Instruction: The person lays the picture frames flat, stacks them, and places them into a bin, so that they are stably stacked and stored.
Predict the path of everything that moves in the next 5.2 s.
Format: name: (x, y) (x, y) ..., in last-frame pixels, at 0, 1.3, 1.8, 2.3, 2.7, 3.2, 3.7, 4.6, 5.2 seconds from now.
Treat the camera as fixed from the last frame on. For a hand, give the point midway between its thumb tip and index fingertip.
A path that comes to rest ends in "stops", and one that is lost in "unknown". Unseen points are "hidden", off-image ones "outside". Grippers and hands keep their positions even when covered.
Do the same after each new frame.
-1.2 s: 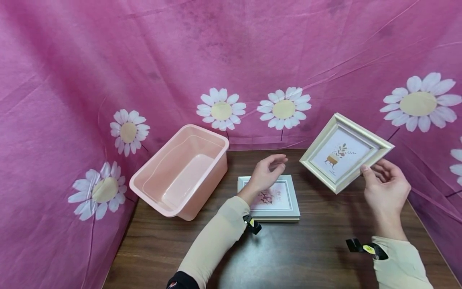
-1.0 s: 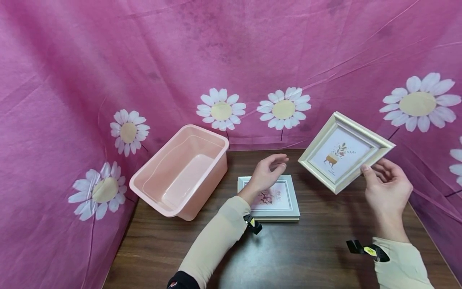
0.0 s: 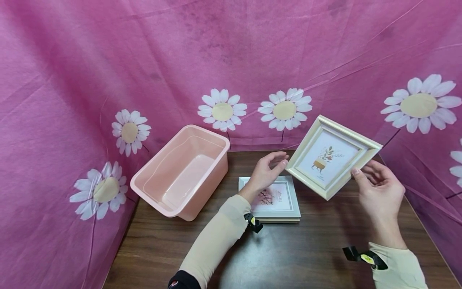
cream picture frame with deer and plant print: (331, 157) (315, 163) (312, 164) (308, 165) (308, 166) (310, 166) (312, 163) (305, 162) (300, 165)
left hand: (293, 158) (285, 159) (282, 159) (281, 160) (281, 163) (280, 169) (277, 175) (270, 177) (264, 177)
right hand: (367, 165) (352, 165) (349, 165) (346, 165) (345, 167) (347, 167) (350, 165) (344, 166) (349, 161)

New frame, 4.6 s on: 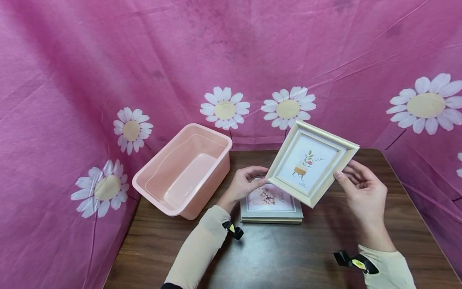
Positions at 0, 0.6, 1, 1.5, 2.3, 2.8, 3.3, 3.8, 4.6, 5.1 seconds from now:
cream picture frame with deer and plant print: (309, 163) (304, 166) (301, 166) (293, 167) (289, 170) (285, 174) (282, 178) (279, 182) (274, 188) (272, 191)
left hand: (272, 178) (266, 177) (263, 176) (255, 173) (249, 170) (247, 167) (246, 167) (246, 168) (244, 170) (245, 172)
right hand: (349, 167) (355, 162) (356, 162) (351, 165) (344, 173) (338, 183) (332, 191) (327, 200) (316, 210) (313, 213)

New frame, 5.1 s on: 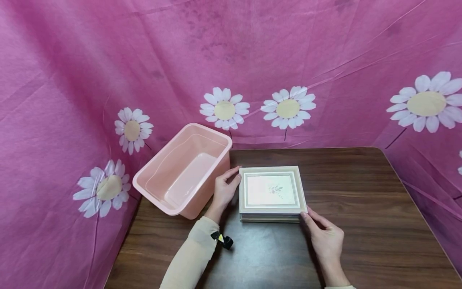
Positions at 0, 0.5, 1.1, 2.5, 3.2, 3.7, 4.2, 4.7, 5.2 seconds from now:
stacked picture frames, pale blue with pink flower print on top: (271, 217) (271, 217) (271, 217) (271, 217) (271, 217) (271, 217) (271, 206) (270, 203) (267, 202)
left hand: (245, 172) (246, 173) (246, 175) (244, 178) (240, 185) (242, 187) stops
right hand: (312, 212) (311, 214) (310, 214) (312, 212) (315, 193) (309, 188) (308, 188) (304, 189) (304, 189)

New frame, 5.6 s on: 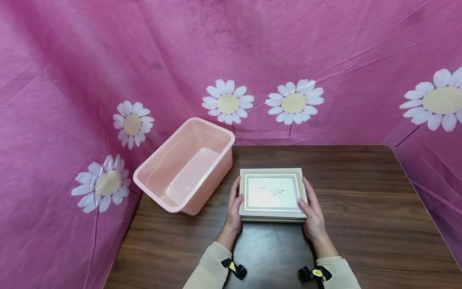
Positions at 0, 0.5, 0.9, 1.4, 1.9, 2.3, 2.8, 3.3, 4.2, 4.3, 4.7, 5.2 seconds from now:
cream picture frame with deer and plant print: (272, 193) (273, 192) (274, 191) (274, 190) (273, 188) (272, 189) (271, 185) (270, 180) (268, 167) (267, 165) (263, 159) (249, 150)
stacked picture frames, pale blue with pink flower print on top: (272, 218) (273, 219) (275, 219) (275, 219) (274, 219) (273, 219) (273, 217) (273, 214) (273, 204) (273, 203) (270, 199) (260, 190)
left hand: (245, 187) (245, 187) (245, 186) (243, 185) (242, 183) (241, 184) (237, 182) (234, 177) (232, 166) (231, 165) (225, 160) (209, 156)
right hand: (308, 189) (310, 189) (312, 187) (314, 184) (313, 183) (312, 184) (312, 178) (313, 171) (313, 155) (313, 153) (309, 143) (295, 130)

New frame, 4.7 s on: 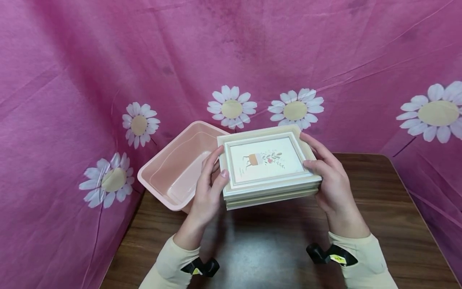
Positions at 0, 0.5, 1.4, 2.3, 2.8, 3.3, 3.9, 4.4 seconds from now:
cream picture frame with deer and plant print: (266, 160) (253, 151) (232, 146) (206, 147) (190, 147) (180, 147) (176, 146) (176, 147)
stacked picture frames, pale blue with pink flower print on top: (271, 197) (262, 189) (243, 181) (220, 178) (206, 175) (199, 173) (195, 168) (195, 167)
left hand: (229, 159) (214, 155) (192, 154) (169, 157) (156, 159) (149, 162) stops
right hand: (309, 146) (297, 134) (271, 125) (242, 123) (225, 122) (213, 122) (205, 120) (204, 122)

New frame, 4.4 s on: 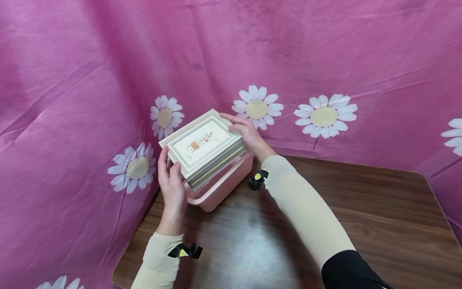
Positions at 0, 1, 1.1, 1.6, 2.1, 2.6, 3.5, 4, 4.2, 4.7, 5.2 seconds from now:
cream picture frame with deer and plant print: (200, 143) (200, 149) (200, 149) (199, 148) (199, 148) (200, 147) (203, 153) (204, 154) (205, 154) (206, 155) (211, 165)
stacked picture frames, pale blue with pink flower print on top: (216, 165) (214, 168) (214, 168) (213, 166) (213, 166) (214, 165) (215, 170) (216, 175) (216, 176) (214, 173) hidden
left hand: (173, 155) (175, 158) (175, 158) (175, 156) (175, 156) (179, 155) (184, 157) stops
right hand: (229, 120) (226, 128) (225, 128) (225, 127) (224, 127) (223, 128) (225, 135) (223, 134) (223, 135) (222, 134) (224, 131)

